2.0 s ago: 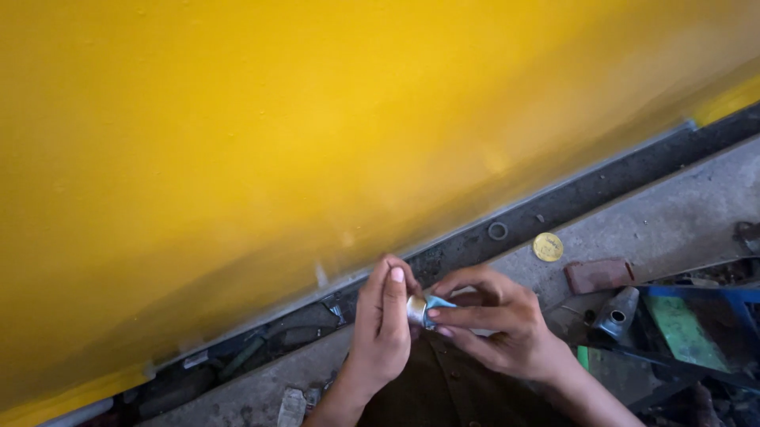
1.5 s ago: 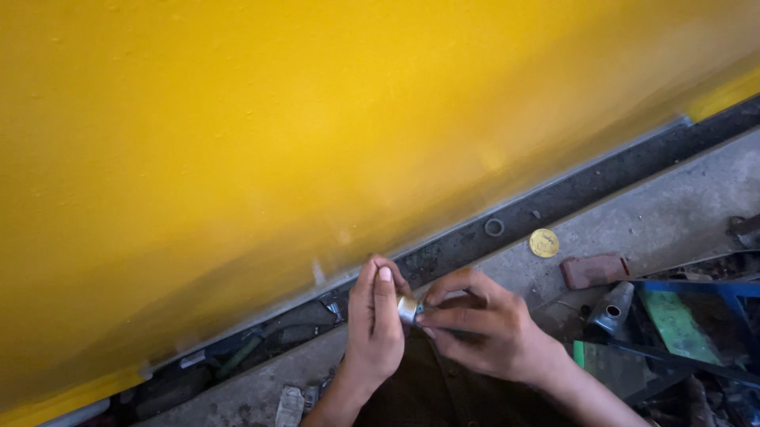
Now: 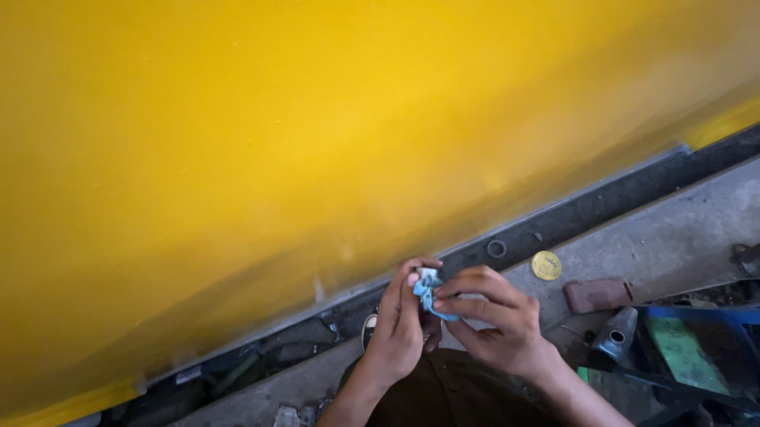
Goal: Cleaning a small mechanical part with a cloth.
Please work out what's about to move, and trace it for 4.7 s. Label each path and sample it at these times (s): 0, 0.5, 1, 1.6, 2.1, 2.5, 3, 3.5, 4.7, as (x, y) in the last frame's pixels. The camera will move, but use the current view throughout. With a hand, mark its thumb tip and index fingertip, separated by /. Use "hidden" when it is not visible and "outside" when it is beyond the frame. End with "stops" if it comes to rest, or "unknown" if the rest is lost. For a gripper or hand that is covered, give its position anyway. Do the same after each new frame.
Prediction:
light blue cloth: (432, 298) (428, 286) (420, 266) (418, 252) (421, 252) (437, 248) (443, 239) (451, 269) (430, 279)
chrome socket: (426, 278) (419, 283) hidden hidden (403, 248) (408, 247) (421, 251) (434, 276) (410, 259)
left hand: (412, 276)/(437, 269) (406, 273)/(438, 266) (398, 254)/(423, 249) (390, 239)/(417, 234) (390, 244)/(411, 234) (414, 255)/(403, 234) (423, 264)/(412, 240) (429, 288)/(428, 263) (408, 275)/(405, 245)
right hand: (443, 312)/(439, 301) (445, 306)/(437, 299) (427, 282)/(419, 266) (429, 270)/(415, 248) (423, 268)/(419, 247) (444, 256)/(443, 241) (447, 250)/(450, 238) (454, 259)/(445, 265) (438, 269)/(436, 258)

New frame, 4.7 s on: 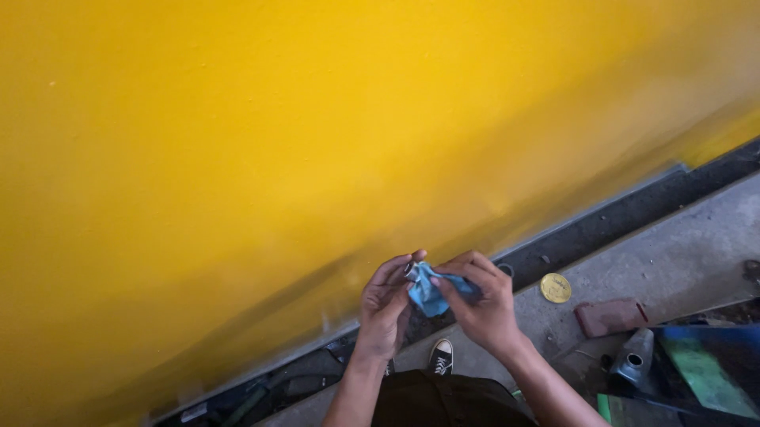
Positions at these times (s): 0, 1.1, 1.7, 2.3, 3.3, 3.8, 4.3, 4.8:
light blue cloth: (432, 291) (449, 281) (445, 286) (459, 299) (470, 297) (462, 294) (457, 310) (451, 308)
chrome socket: (412, 270) (430, 292) (428, 301) (429, 303) (440, 293) (431, 286) (416, 290) (413, 290)
left hand: (410, 287)/(408, 257) (416, 286)/(417, 270) (413, 296)/(412, 282) (425, 307)/(419, 290) (444, 311)/(436, 281) (432, 303)/(428, 276) (419, 301)/(415, 275) (419, 306)/(414, 272)
right hand: (439, 281)/(438, 269) (443, 283)/(435, 272) (447, 302)/(440, 287) (438, 319)/(442, 289) (450, 310)/(445, 288) (443, 308)/(444, 276) (440, 319)/(446, 306) (431, 313)/(437, 296)

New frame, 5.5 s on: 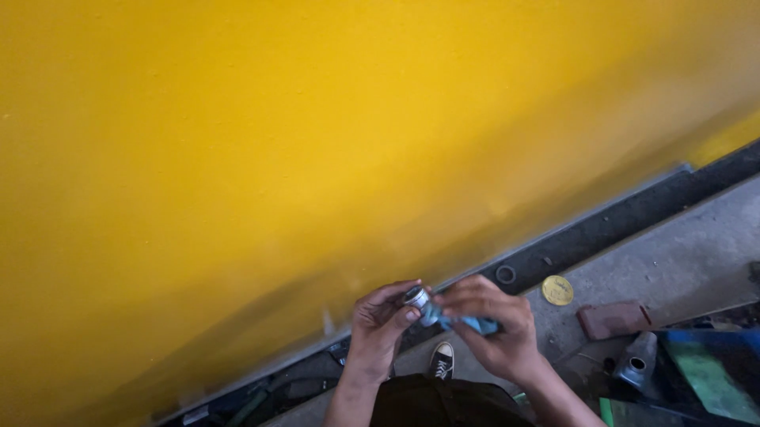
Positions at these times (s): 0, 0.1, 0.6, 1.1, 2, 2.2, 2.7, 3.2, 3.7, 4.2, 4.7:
light blue cloth: (463, 319) (462, 324) (471, 320) (470, 324) (455, 341) (457, 330) (450, 334) (479, 319) (517, 380) outside outside
chrome socket: (418, 299) (419, 299) (427, 309) (424, 303) (438, 316) (434, 308) (421, 309) (444, 291) (487, 343) outside outside
left hand: (417, 313)/(416, 284) (417, 313)/(417, 284) (421, 315)/(423, 286) (419, 310)/(421, 281) (432, 333)/(427, 302) (424, 327)/(420, 297) (422, 329)/(423, 291) (438, 298)/(453, 273) (489, 341)/(510, 333) outside outside
right hand: (447, 322)/(444, 313) (444, 325)/(439, 317) (459, 320)/(449, 305) (453, 318)/(447, 300) (464, 342)/(436, 310) (451, 326)/(441, 302) (428, 342)/(435, 321) (452, 318)/(466, 297) (494, 368)/(511, 356) outside outside

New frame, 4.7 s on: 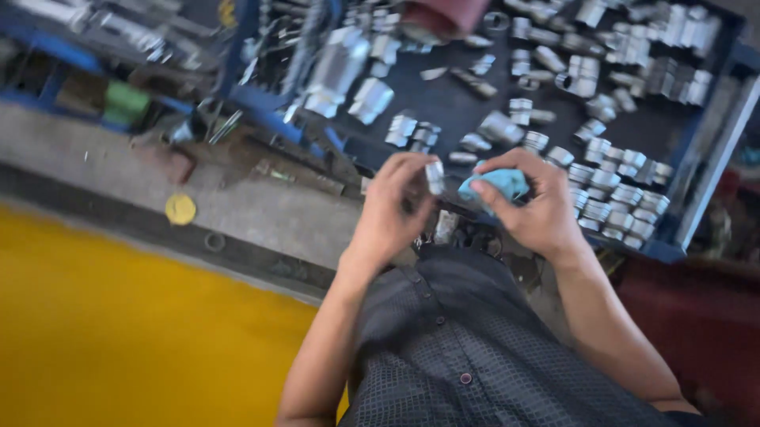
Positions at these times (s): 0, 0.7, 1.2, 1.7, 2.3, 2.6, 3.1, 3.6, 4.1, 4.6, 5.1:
light blue cloth: (495, 185) (612, 152) (602, 147) (524, 146) (292, 276) (209, 417) outside outside outside outside outside
chrome socket: (435, 178) (457, 128) (453, 139) (450, 150) (450, 150) hidden hidden hidden hidden hidden hidden
small chrome socket: (463, 157) (463, 157) (488, 139) (494, 133) (293, 259) (219, 385) outside outside outside outside outside
left hand: (429, 197)/(434, 158) (457, 133)/(469, 109) (483, 145)/(486, 128) (495, 139)/(502, 122) (279, 278)/(283, 249) (203, 415)/(198, 384) outside outside outside outside outside
right hand: (477, 185)/(482, 172) (596, 143)/(603, 137) (586, 140)/(592, 133) (508, 151)/(527, 126) (293, 283)/(273, 275) (220, 417)/outside outside outside outside outside outside

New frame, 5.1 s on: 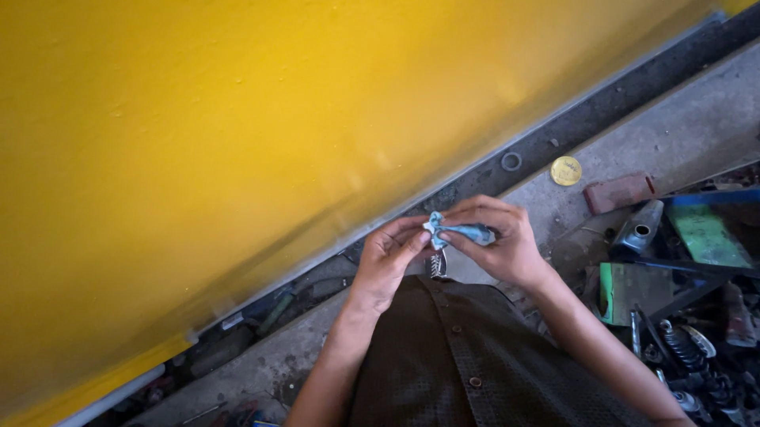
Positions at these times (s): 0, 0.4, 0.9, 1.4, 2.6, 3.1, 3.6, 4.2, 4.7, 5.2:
light blue cloth: (460, 232) (465, 233) (462, 236) (454, 233) (477, 242) (475, 232) (462, 233) (428, 226) (424, 229) (433, 230)
small chrome socket: (429, 231) (432, 236) (428, 235) (425, 234) (442, 241) (442, 245) (460, 248) hidden hidden hidden
left hand: (424, 236)/(431, 221) (427, 240)/(434, 221) (421, 238)/(429, 220) (421, 240)/(430, 227) (434, 242)/(445, 227) (437, 246)/(448, 228) (449, 256)/(442, 220) (417, 218)/(430, 209) (420, 226)/(430, 214) (421, 228)/(433, 215)
right hand: (447, 237)/(444, 221) (450, 238)/(449, 223) (447, 243)/(444, 227) (445, 240)/(439, 225) (463, 256)/(457, 240) (464, 242)/(463, 220) (470, 242)/(462, 221) (452, 258)/(433, 228) (451, 257)/(433, 237) (455, 256)/(438, 244)

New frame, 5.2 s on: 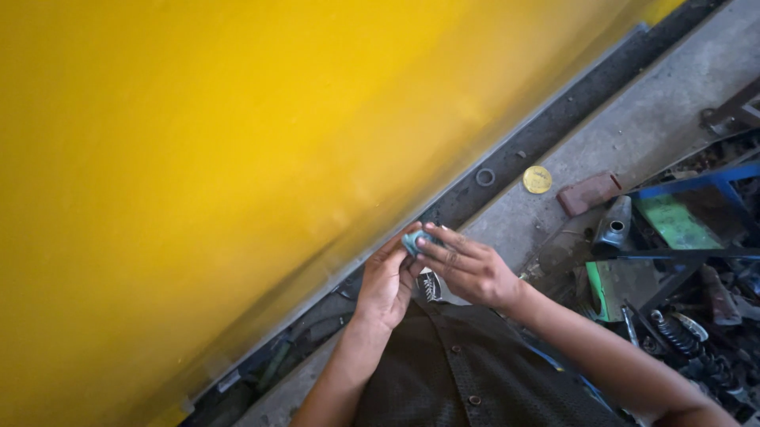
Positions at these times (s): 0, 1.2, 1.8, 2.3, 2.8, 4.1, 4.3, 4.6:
light blue cloth: (416, 242) (515, 297) outside outside outside hidden hidden outside
small chrome socket: hidden (462, 283) outside outside outside outside outside outside
left hand: (405, 241)/(415, 227) (490, 278)/(495, 284) outside outside outside outside outside outside
right hand: (441, 263)/(423, 255) (506, 289)/(509, 277) outside outside outside outside outside outside

